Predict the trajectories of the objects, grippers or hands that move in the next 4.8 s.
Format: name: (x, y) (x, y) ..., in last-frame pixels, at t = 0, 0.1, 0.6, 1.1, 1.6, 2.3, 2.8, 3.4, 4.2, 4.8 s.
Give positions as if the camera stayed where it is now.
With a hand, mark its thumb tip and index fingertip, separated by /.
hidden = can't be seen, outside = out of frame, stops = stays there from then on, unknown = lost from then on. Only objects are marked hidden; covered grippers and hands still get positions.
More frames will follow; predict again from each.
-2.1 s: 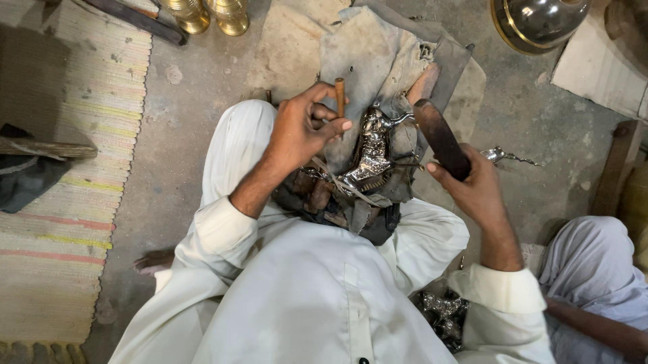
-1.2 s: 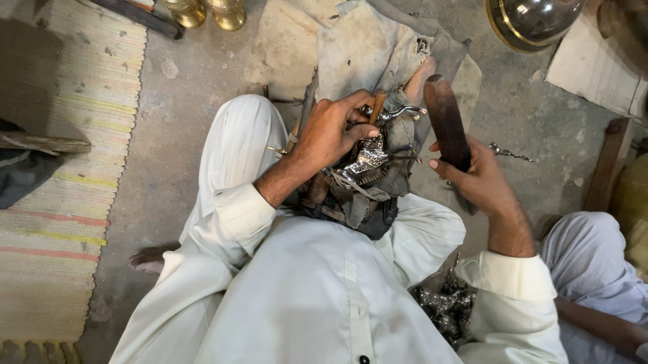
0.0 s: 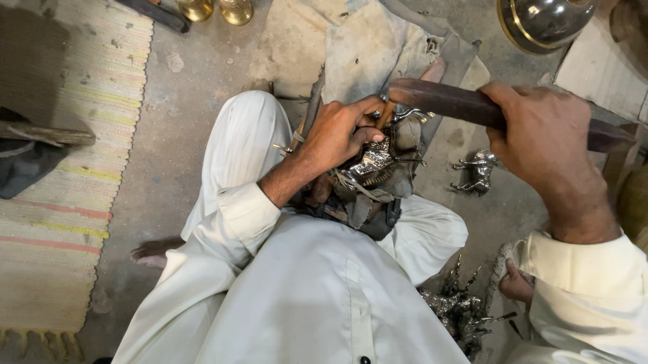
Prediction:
small orange-brown chisel: (386, 114) (383, 114) (369, 108) (371, 110) (381, 114) (401, 127) (382, 114) (385, 109) (387, 120) (390, 119)
long dark wooden mallet stick: (506, 114) (500, 104) (491, 54) (495, 86) (505, 88) (498, 140) (489, 131) (478, 117) (492, 112) (498, 110)
left hand: (382, 136)/(384, 111) (382, 135)/(383, 104) (376, 131)/(366, 108) (379, 135)/(366, 114) (384, 134)/(375, 112) (389, 143)/(401, 121) (386, 134)/(379, 108) (386, 132)/(383, 105) (386, 137)/(382, 112) (388, 137)/(387, 113)
right hand: (492, 120)/(491, 93) (494, 118)/(494, 86) (477, 76)/(472, 44) (476, 99)/(459, 70) (495, 102)/(484, 75) (498, 155)/(509, 129) (489, 147)/(490, 125) (469, 132)/(477, 117) (483, 127)/(486, 103) (489, 128)/(499, 111)

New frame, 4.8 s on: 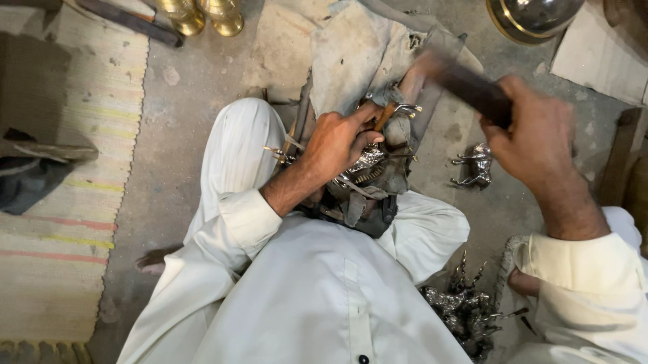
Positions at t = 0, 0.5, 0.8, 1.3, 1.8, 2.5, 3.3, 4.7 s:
small orange-brown chisel: (384, 117) (388, 119) (372, 113) (377, 113) (377, 114) (374, 110) (375, 111) (346, 91)
long dark wooden mallet stick: (491, 101) (489, 123) (483, 120) (500, 97) (499, 101) (505, 96) (501, 76) (473, 142)
left hand: (383, 135)/(381, 112) (384, 137)/(382, 115) (377, 132)/(367, 107) (378, 132)/(372, 108) (379, 132)/(372, 110) (376, 129)/(369, 108) (377, 128)/(369, 107) (356, 115)/(348, 93)
right hand: (484, 121)/(492, 102) (484, 136)/(490, 110) (480, 135)/(483, 114) (491, 110)/(483, 83) (487, 109)/(488, 87) (486, 101)/(478, 80) (488, 90)/(495, 62) (447, 168)/(457, 158)

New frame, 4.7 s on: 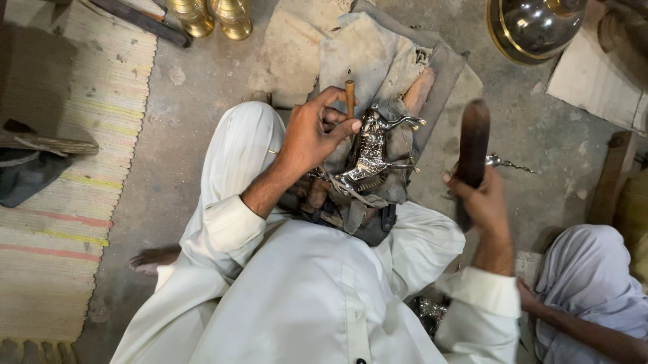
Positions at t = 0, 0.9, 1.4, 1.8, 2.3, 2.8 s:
small orange-brown chisel: (350, 100) (349, 93) (368, 112) (371, 121) (372, 126) (375, 128)
long dark wooden mallet stick: (471, 157) (401, 221) (435, 207) (470, 135) (515, 106) (516, 112)
left hand: (359, 124)/(351, 102) (358, 117)/(353, 101) (379, 127)/(360, 109) (379, 134)/(363, 121) (376, 139)/(362, 125) (381, 141)/(367, 127)
right hand: (444, 180)/(454, 171) (386, 209)/(387, 210) (421, 207)/(422, 195) (456, 140)/(472, 124) (499, 117)/(488, 90) (493, 118)/(490, 93)

